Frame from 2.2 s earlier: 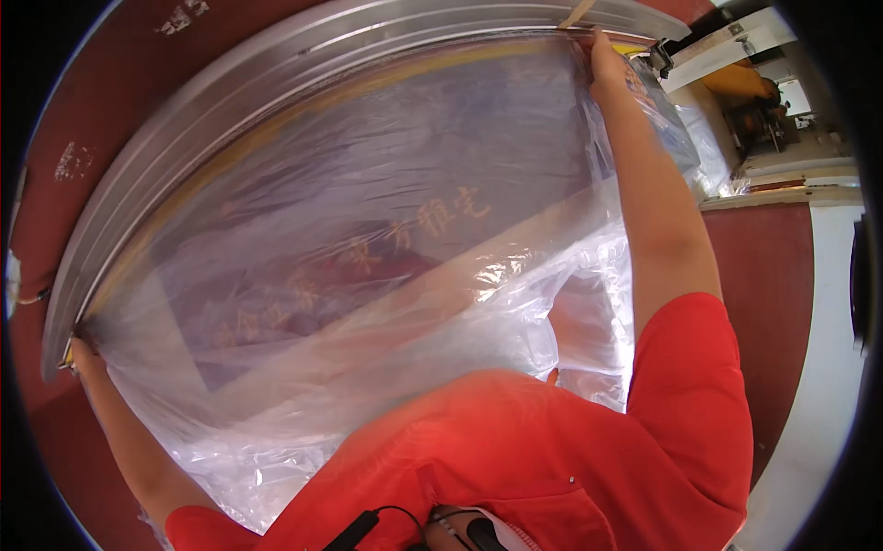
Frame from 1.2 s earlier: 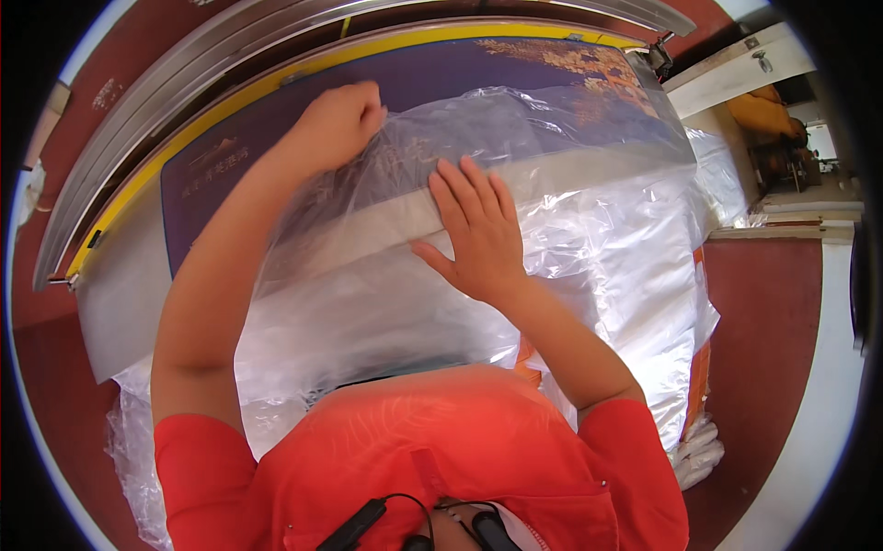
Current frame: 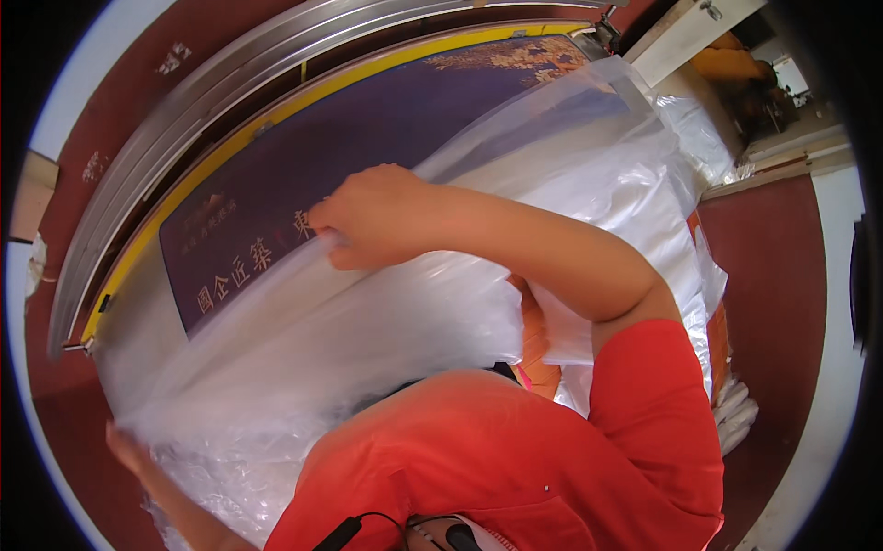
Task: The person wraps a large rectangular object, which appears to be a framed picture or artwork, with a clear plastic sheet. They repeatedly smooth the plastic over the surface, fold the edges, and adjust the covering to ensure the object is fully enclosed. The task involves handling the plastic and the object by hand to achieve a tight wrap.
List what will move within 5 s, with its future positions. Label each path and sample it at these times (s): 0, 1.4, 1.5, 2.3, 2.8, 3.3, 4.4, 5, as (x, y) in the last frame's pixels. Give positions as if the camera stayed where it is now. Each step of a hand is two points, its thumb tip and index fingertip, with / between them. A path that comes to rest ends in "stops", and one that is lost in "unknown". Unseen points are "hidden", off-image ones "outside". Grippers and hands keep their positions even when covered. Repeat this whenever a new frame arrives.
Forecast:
large clear plastic sheet: (373, 303) (278, 372) (271, 371) (230, 394) (315, 302) (358, 296) (312, 273) (309, 268)
left hand: (112, 425)/(108, 416) (112, 341)/(114, 348) (112, 341)/(115, 347) (114, 338)/(117, 338) (117, 348)/(116, 353) (118, 372)/(120, 380) (100, 324)/(105, 329) (100, 310)/(112, 313)
right hand: (336, 251)/(336, 226) (507, 62)/(505, 40) (480, 54)/(479, 35) (305, 330)/(300, 332) unknown

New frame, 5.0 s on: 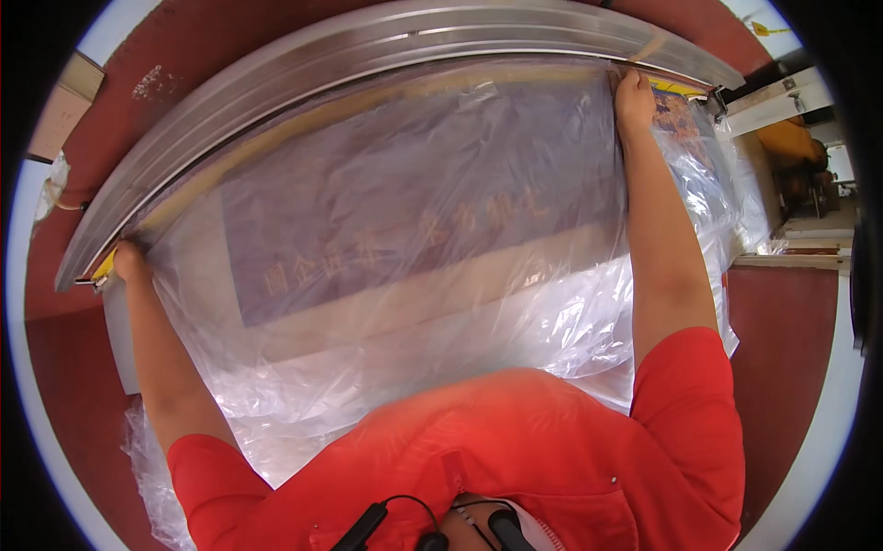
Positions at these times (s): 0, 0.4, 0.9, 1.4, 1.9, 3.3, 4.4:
large clear plastic sheet: (393, 255) (395, 258) (391, 305) (462, 307) (371, 314) (326, 344) (369, 288)
left hand: (120, 238)/(133, 243) (118, 237)/(127, 236) (104, 290)/(98, 284) (410, 237)/(393, 245) (155, 299)/(153, 307) (109, 350)/(115, 341) (141, 208)/(153, 212)
right hand: (635, 69)/(632, 75) (619, 65)/(615, 77) (516, 115)/(514, 119) (581, 131)/(596, 115) (484, 210)/(493, 143) (484, 94)/(489, 98) (573, 58)/(557, 66)

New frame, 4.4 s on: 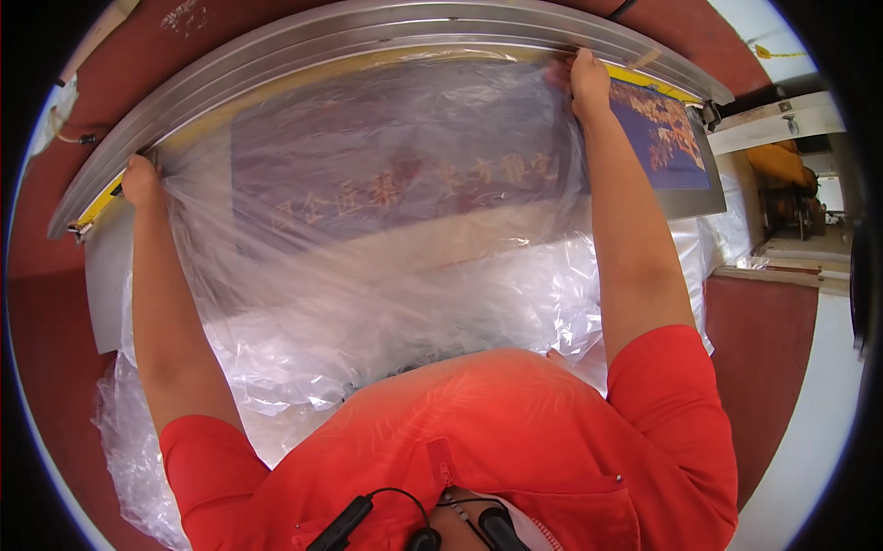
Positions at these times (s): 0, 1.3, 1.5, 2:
large clear plastic sheet: (366, 248) (343, 408) (340, 394) (473, 326)
left hand: (136, 156)/(147, 163) (202, 307)/(209, 291) (92, 397)/(92, 388) (118, 245)/(125, 253)
right hand: (581, 52)/(564, 58) (450, 336)/(478, 325) (538, 339)/(554, 332) (799, 242)/(796, 235)

